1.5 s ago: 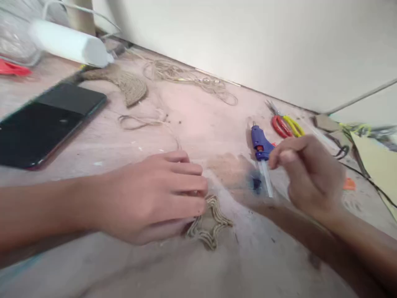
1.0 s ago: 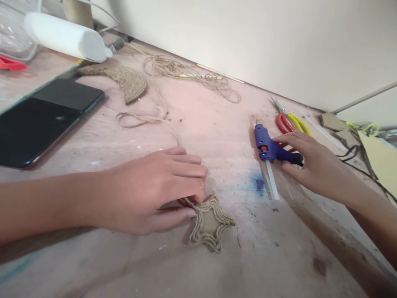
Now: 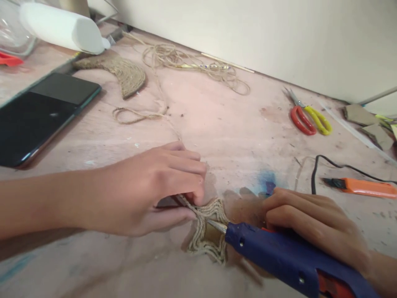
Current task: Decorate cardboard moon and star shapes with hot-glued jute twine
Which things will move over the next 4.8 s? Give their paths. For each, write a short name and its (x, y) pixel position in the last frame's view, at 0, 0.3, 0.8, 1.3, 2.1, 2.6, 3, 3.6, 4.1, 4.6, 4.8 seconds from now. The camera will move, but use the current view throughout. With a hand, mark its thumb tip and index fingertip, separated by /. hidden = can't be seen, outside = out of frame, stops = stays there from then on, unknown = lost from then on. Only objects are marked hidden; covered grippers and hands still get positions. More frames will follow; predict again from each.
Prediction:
blue hot glue gun: (298, 263) (294, 261) (293, 260) (294, 261) (296, 270) (293, 272) (301, 274) (312, 281) (310, 279) (305, 143) (288, 144)
left hand: (199, 200)/(190, 213) (198, 199)/(189, 214) (191, 245)/(196, 217) (193, 242)/(195, 217) (191, 235)/(193, 214) (188, 238)/(187, 219) (192, 231)/(197, 216) (190, 224)/(195, 217) (193, 221)/(200, 218) (196, 227)/(222, 211) (193, 222)/(209, 215)
right hand: (286, 231)/(270, 237) (273, 218)/(271, 238) (267, 217)/(270, 239) (275, 222)/(273, 240) (281, 224)/(280, 249) (280, 231)/(282, 254) (278, 230)/(282, 249) (280, 226)/(296, 258) (274, 231)/(294, 256) (303, 145)/(299, 132) (295, 155)/(286, 138)

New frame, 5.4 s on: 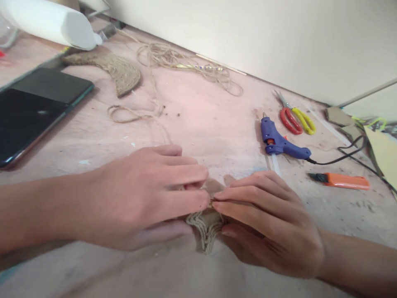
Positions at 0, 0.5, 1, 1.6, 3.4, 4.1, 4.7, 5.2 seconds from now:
left hand: (200, 214)/(190, 213) (197, 217)/(188, 211) (198, 217)/(182, 213) (198, 214)/(184, 215) (197, 200)/(194, 213) (194, 196)/(187, 213) (195, 214)/(181, 229) unknown
right hand: (226, 217)/(215, 211) (227, 220)/(216, 216) (229, 223)/(215, 216) (248, 204)/(244, 210) (223, 226)/(210, 211) (226, 221)/(215, 216) (230, 216)/(214, 211) (228, 228)/(210, 217)

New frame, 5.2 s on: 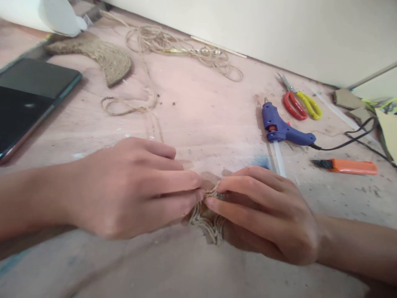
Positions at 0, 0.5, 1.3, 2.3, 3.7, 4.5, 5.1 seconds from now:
right hand: (226, 217)/(208, 207) (233, 206)/(213, 198) (223, 206)/(209, 199) (221, 215)/(212, 205) (233, 215)/(216, 217) (242, 225)/(232, 220) (247, 228)/(220, 225)

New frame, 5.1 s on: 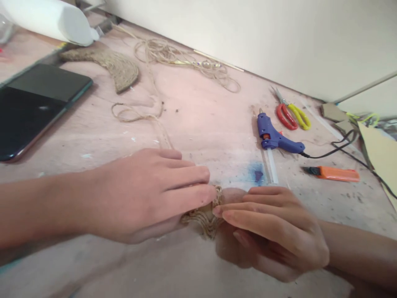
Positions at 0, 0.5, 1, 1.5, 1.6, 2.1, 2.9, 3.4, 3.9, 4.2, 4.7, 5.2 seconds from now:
blue hot glue gun: (273, 137) (273, 137) (273, 137) (273, 137) (273, 137) (273, 137) (273, 137) (270, 136) (335, 180) (289, 242) (270, 233) (269, 232)
twine-covered cardboard star: (205, 213) (205, 209) (205, 209) (199, 219) (199, 219) (198, 218) (195, 217) (196, 210) (194, 215) (198, 212) stops
long jute twine: (157, 118) (155, 109) (175, 145) (156, 117) stops
left hand: (197, 200)/(207, 202) (190, 150)/(185, 159) (210, 227)/(230, 185) (197, 200)/(188, 206) (194, 193)/(183, 206) (192, 192)/(183, 202) (180, 201)/(182, 204) (182, 223)/(197, 202) (173, 225)/(185, 205) (187, 248)/(183, 202) (199, 251)/(181, 203) (204, 251)/(180, 206)
right hand: (243, 227)/(219, 224) (235, 226)/(219, 223) (219, 211)/(214, 191) (274, 140)/(272, 129) (274, 146)/(269, 130) (220, 240)/(204, 221) (232, 265)/(199, 227) (282, 139)/(271, 133) (276, 165)/(281, 166) (239, 202)/(244, 194) (259, 216)/(243, 215) (256, 213)/(248, 216)

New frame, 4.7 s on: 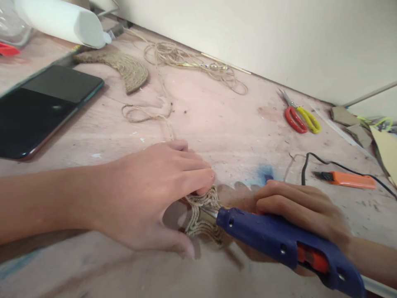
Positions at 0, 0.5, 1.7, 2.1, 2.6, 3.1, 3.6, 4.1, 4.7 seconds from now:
blue hot glue gun: (285, 241) (284, 240) (292, 252) (294, 246) (297, 247) (300, 252) (300, 252) (351, 169) (300, 149)
twine-covered cardboard star: (204, 214) (205, 215) (208, 217) (207, 227) (207, 227) (206, 226) (207, 226) (211, 229) (208, 206)
left hand: (209, 258)/(190, 206) (215, 259)/(188, 208) (202, 249)/(190, 215) (190, 230)/(200, 217) (191, 226)/(200, 217) (184, 230)/(196, 216) (185, 225)/(195, 215) (189, 227)/(198, 216) (195, 176)/(215, 188)
right hand: (273, 223)/(254, 220) (269, 219)/(259, 222) (257, 217)/(262, 228) (266, 224)/(267, 230) (280, 234)/(271, 231) (273, 221)/(277, 235) (268, 224)/(281, 236) (322, 163)/(302, 172) (280, 172)/(269, 159)

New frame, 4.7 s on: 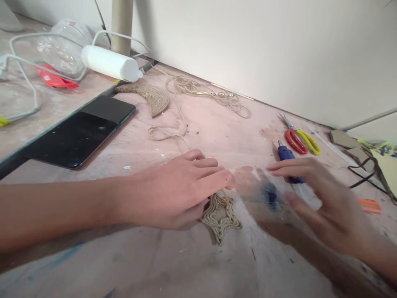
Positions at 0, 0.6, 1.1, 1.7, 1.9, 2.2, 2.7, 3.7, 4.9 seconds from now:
twine-covered cardboard star: (220, 216) (221, 227) (220, 230) (220, 232) (220, 229) (220, 230) (220, 230) (225, 221) hidden
long jute twine: (181, 136) (179, 140) (178, 142) (178, 141) (178, 141) (179, 141) (179, 141) (179, 144) hidden
left hand: (207, 189)/(225, 200) (216, 197)/(209, 209) (218, 200)/(202, 212) (223, 208)/(209, 215) (218, 206)/(208, 213) (219, 208)/(212, 217) (215, 233)/(212, 224) (217, 202)/(211, 218) unknown
right hand: (284, 190)/(273, 177) (235, 226)/(231, 214) (239, 234)/(229, 227) (243, 234)/(228, 233) (246, 233)/(230, 228) (251, 232)/(229, 228) (253, 228)/(235, 227) (233, 222)/(225, 214) (258, 207)/(261, 219)

